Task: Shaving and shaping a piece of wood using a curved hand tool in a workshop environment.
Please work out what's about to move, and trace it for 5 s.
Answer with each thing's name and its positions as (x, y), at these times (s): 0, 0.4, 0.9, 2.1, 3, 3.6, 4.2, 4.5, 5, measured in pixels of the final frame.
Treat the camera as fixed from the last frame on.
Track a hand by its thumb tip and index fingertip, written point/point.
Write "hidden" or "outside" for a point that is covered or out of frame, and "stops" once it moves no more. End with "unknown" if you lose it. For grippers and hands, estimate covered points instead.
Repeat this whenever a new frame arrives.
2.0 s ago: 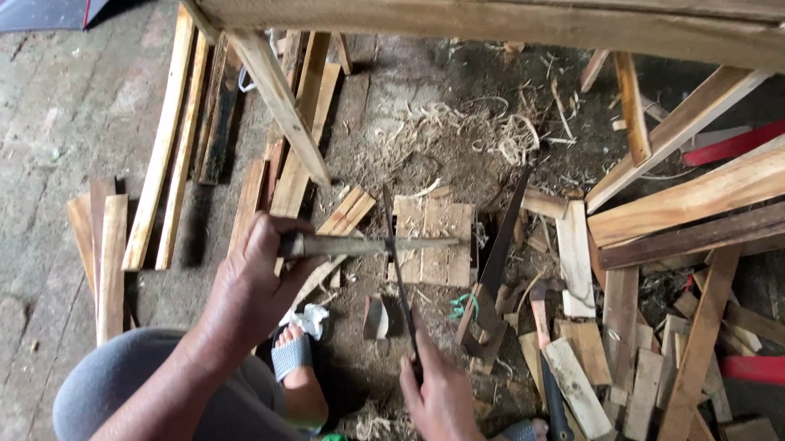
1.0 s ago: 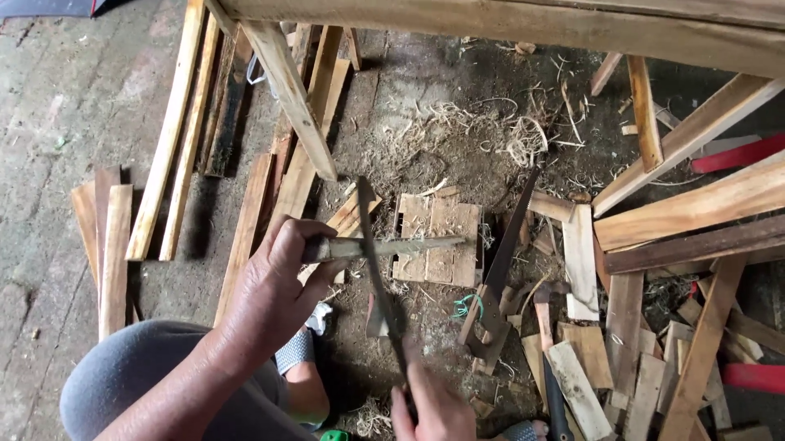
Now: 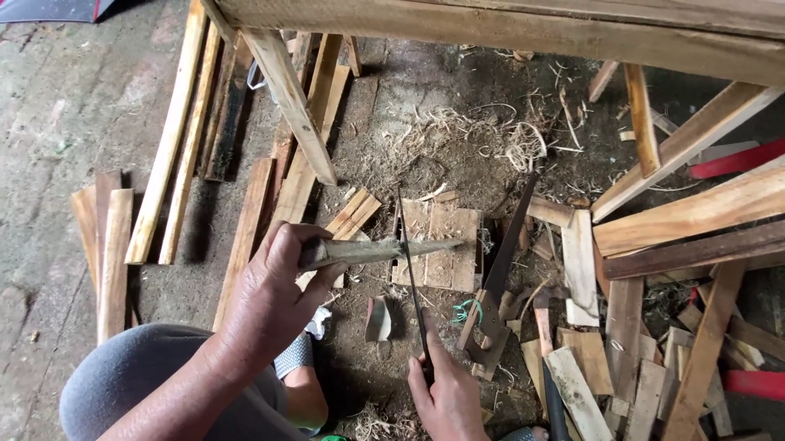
rough pale wooden slat: (384, 250) (381, 251) (382, 249) (368, 239) (368, 222) (494, 311) (469, 322) (474, 322) (419, 235)
curved billhook knife: (418, 312) (419, 307) (418, 307) (466, 317) (537, 338) (578, 321) (525, 314) (510, 298) (552, 321)
left hand: (334, 271)/(318, 236) (335, 269)/(318, 235) (336, 267)/(314, 235) (303, 238)/(295, 216) (185, 207)/(206, 194) (319, 232)/(324, 221) (447, 338)/(516, 317) (454, 313)/(503, 296) (423, 253)/(428, 228)
right hand: (413, 360)/(428, 315) (417, 353)/(433, 307) (412, 359)/(428, 314) (449, 345)/(447, 320) (541, 335)/(516, 305) (601, 339)/(548, 320) (535, 335)/(499, 337) (497, 361)/(492, 340) (523, 365)/(531, 318)

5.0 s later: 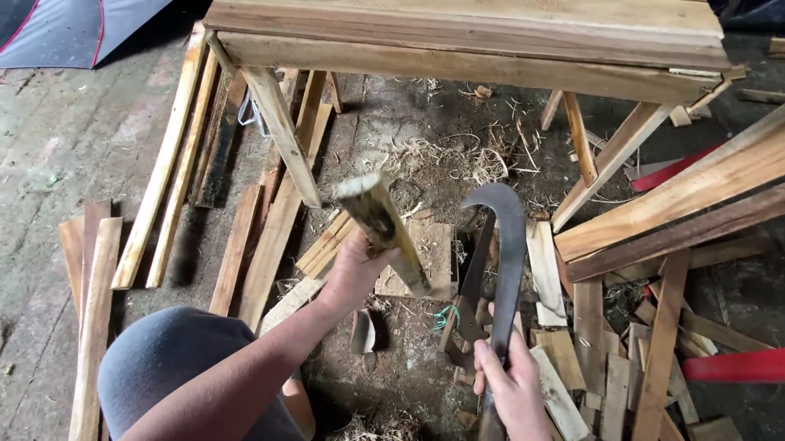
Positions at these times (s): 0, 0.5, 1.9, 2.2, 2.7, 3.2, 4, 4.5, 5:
rough pale wooden slat: (390, 239) (364, 239) (365, 251) (366, 249) (359, 242) stops
curved billhook knife: (505, 309) (462, 309) (362, 335) (405, 331) (419, 318) (417, 316) (381, 314) (398, 313) (376, 308)
left hand: (394, 255)/(397, 233) (334, 239)/(333, 219) (315, 256)/(322, 221) (307, 252)/(306, 225) (295, 241)/(287, 217) (304, 254)/(299, 215) (297, 260)/(289, 217) (302, 261)/(294, 215) (304, 255)/(292, 214)
right hand: (481, 348)/(488, 309) (446, 362)/(447, 348) (394, 371)/(386, 420) (391, 369)/(404, 319) (410, 347)/(424, 317) (404, 347)/(418, 311) (375, 360)/(384, 312) (391, 343)/(401, 314) (373, 358)/(382, 314)

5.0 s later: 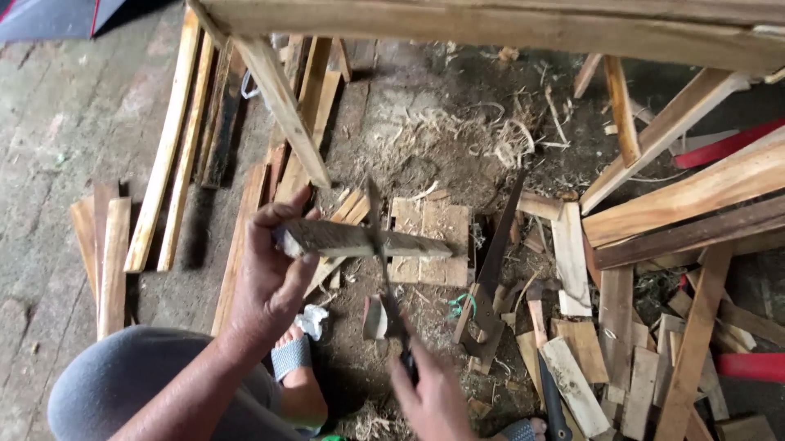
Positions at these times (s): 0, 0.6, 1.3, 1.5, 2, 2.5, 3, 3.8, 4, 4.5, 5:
rough pale wooden slat: (370, 241) (367, 236) (370, 237) (371, 236) (371, 240) (371, 240) (369, 238) (370, 233) (363, 233) (373, 230) (373, 225)
curved billhook knife: (392, 306) (408, 309) (445, 312) (426, 306) (419, 303) (421, 301) (430, 303) (423, 300) (452, 308) stops
left hand: (310, 256)/(295, 210) (313, 242)/(290, 207) (315, 249)/(292, 224) (315, 251)/(293, 226) (310, 260)/(299, 227) (318, 260)/(300, 231) (326, 251)/(300, 229) (330, 245)/(304, 223) (333, 244)/(303, 223) (331, 232)/(310, 212) (322, 227)/(304, 195)
right hand: (389, 360)/(399, 313) (407, 355)/(405, 330) (440, 319)/(427, 323) (425, 324)/(413, 332) (419, 327)/(407, 338) (423, 324)/(409, 332) (427, 320)/(418, 329) (421, 324)/(409, 335) (443, 316)/(435, 323) stops

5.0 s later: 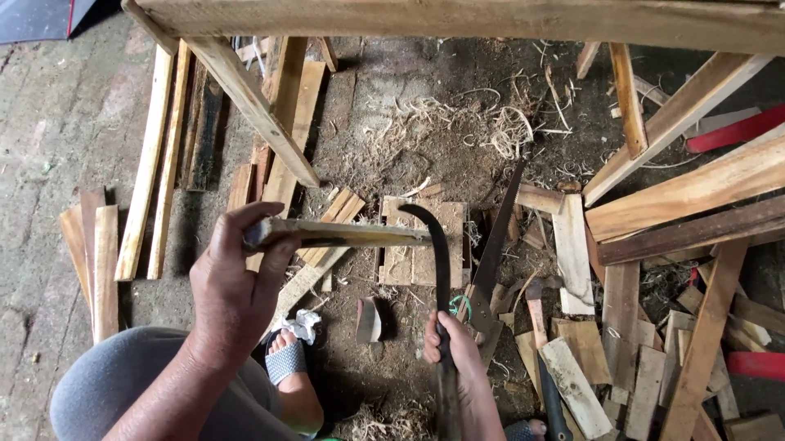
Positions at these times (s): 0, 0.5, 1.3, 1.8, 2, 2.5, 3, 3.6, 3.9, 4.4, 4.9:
rough pale wooden slat: (348, 234) (345, 230) (334, 236) (335, 248) (333, 247) (333, 240) (314, 213) (338, 228) (339, 233) (341, 246) (338, 244)
curved billhook knife: (443, 306) (428, 301) (437, 300) (438, 298) (430, 296) (413, 298) (438, 300) (436, 287) (449, 300) (453, 287) (452, 304)
left hand: (292, 239)/(270, 205) (293, 235)/(268, 207) (289, 244)/(259, 219) (302, 268)/(275, 242) (293, 264)/(267, 243) (282, 252)/(253, 231) (258, 225)/(226, 200) (272, 249)/(248, 232) (267, 265)/(252, 242) (265, 284)/(267, 259) (269, 279)/(261, 256)
right hand: (435, 312)/(427, 320) (425, 309)/(417, 320) (434, 304)/(426, 312) (435, 305)/(427, 313) (426, 306)/(418, 313) (409, 311)/(398, 315) (426, 350)/(417, 336) (432, 323)/(451, 303) (448, 326)/(458, 331) (453, 325)/(465, 329) (451, 333)/(463, 330)

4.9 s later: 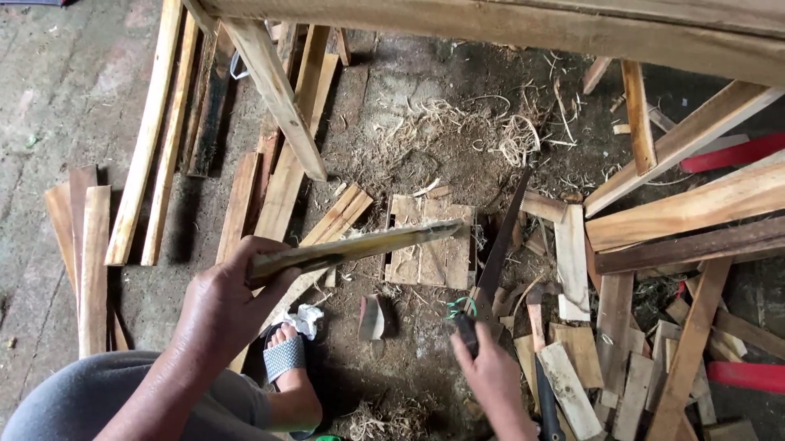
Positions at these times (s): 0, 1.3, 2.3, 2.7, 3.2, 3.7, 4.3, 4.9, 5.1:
curved billhook knife: (457, 309) (443, 317) (432, 314) (441, 303) (440, 304) (438, 301) (421, 298) (452, 309) (450, 313)
left hand: (290, 278)/(283, 254) (291, 278)/(295, 257) (291, 274)/(280, 252) (294, 274)/(284, 251) (296, 275)/(293, 257) (291, 272)/(284, 252) (295, 274)/(292, 254) (295, 275)/(290, 256) (298, 278)/(299, 258)
right hand: (456, 338)/(467, 335) (440, 341)/(449, 338) (430, 340)/(440, 335) (437, 337)/(447, 335) (436, 334)/(438, 339) (432, 335)/(440, 336) (425, 338)/(432, 340) (444, 333)/(450, 336) (444, 338)/(453, 342)

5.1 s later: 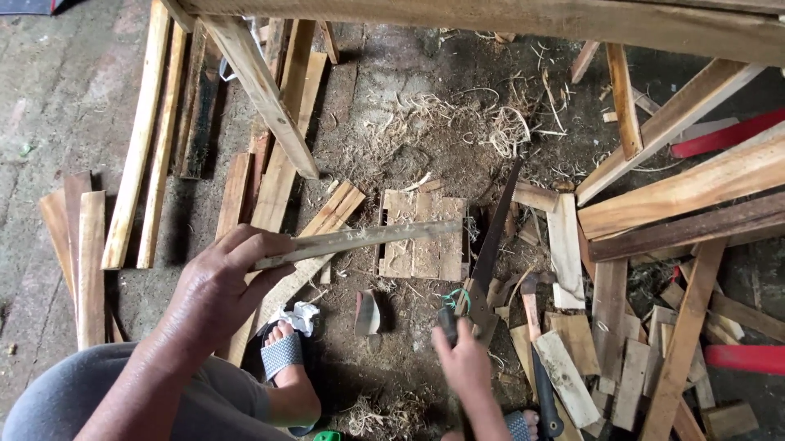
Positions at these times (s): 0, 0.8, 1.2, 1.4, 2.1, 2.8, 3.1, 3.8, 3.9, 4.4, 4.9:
curved billhook knife: (444, 306) (412, 312) (418, 305) (405, 311) (398, 320) (385, 326) (410, 311) (415, 309) (417, 308) (418, 329) (377, 322)
left hand: (288, 274)/(288, 254) (298, 270)/(298, 252) (330, 284)/(320, 265) (336, 295)/(320, 276) (330, 281)/(316, 255) (333, 282)/(318, 250) (328, 277)/(317, 239) (318, 269)/(276, 210) (314, 260)/(273, 204) (316, 267)/(270, 200) (314, 258)/(265, 195)
right hand: (439, 331)/(447, 335) (433, 357)/(453, 346) (442, 359)/(462, 350) (432, 371)/(447, 348) (418, 378)/(433, 359) (425, 377)/(441, 361) (429, 372)/(446, 347) (433, 356)/(452, 351) (428, 360)/(439, 355) (423, 354)/(440, 344) (415, 371)/(429, 355)

